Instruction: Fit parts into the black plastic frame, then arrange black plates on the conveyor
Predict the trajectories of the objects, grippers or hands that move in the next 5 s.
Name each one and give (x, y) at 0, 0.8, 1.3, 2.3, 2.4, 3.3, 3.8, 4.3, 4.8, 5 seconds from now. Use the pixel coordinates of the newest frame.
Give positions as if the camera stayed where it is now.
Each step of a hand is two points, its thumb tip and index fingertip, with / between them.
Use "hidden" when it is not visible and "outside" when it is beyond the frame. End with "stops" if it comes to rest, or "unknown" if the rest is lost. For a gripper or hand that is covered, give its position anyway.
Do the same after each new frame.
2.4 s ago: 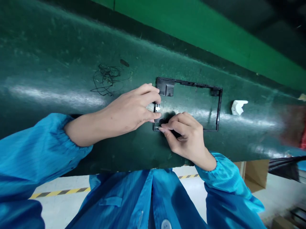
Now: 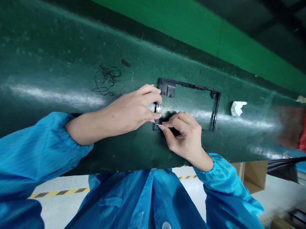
left hand: (155, 116)/(157, 118) (154, 116)/(156, 119) (154, 116)/(157, 120) (155, 117)/(160, 119) (154, 117)/(161, 118) (156, 134)/(174, 102) (159, 133)/(171, 93) (160, 129)/(173, 89) (157, 129)/(170, 89) (157, 129)/(170, 89)

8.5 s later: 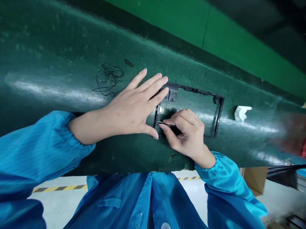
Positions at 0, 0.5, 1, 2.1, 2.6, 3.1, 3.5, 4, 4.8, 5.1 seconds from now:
right hand: (163, 125)/(164, 125) (163, 125)/(166, 126) (162, 125)/(165, 127) (162, 122)/(164, 128) (161, 119)/(163, 125) (162, 118)/(165, 124) (162, 121)/(165, 124) (161, 118)/(166, 125) (162, 121)/(165, 124) (161, 122)/(164, 124)

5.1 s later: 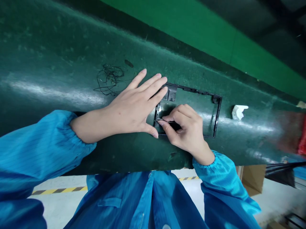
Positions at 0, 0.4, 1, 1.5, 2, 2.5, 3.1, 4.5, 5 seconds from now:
black tweezers with metal tips: (170, 122) (171, 124) (171, 121) (171, 119) (171, 120) (171, 120) (170, 121) (192, 104) (173, 115)
right hand: (160, 122)/(164, 123) (160, 122)/(163, 126) (161, 122)/(165, 121) (161, 119)/(164, 120) (161, 119)/(164, 120) (161, 117)/(163, 122) (161, 116)/(163, 123) (182, 98)/(183, 106) (162, 115)/(166, 116)

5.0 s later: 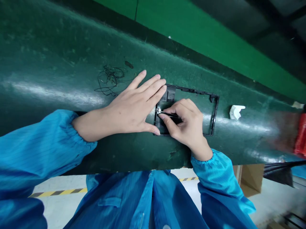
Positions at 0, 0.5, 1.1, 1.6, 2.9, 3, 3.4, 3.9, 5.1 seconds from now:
black tweezers with metal tips: (172, 114) (172, 116) (172, 116) (171, 114) (172, 114) (172, 114) (171, 114) (170, 112) (183, 104)
right hand: (162, 115)/(165, 116) (162, 115)/(165, 117) (162, 112)/(165, 118) (162, 111)/(164, 117) (163, 111)/(166, 116) (163, 111)/(166, 116) (163, 111)/(164, 116) (163, 108)/(163, 112) (174, 96)/(175, 105)

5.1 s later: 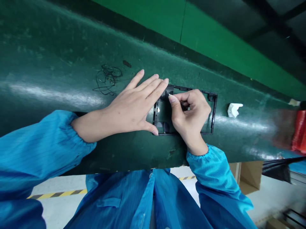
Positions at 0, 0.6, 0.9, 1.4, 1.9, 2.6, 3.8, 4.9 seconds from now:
black tweezers with metal tips: (182, 102) (187, 98) (179, 104) (175, 108) (181, 107) (174, 123) (176, 117) (169, 115)
left hand: (163, 128)/(173, 82) (161, 128)/(171, 82) (162, 123)/(173, 83) (160, 109)/(167, 111) (153, 114)/(143, 116) (154, 112)/(158, 115) (162, 116)/(160, 119) (153, 110)/(164, 96)
right hand: (172, 94)/(174, 104) (178, 91)/(179, 99) (168, 100)/(171, 106) (160, 108)/(164, 111) (170, 104)/(172, 109) (166, 122)/(166, 124) (164, 119)/(167, 119) (161, 117)/(160, 116)

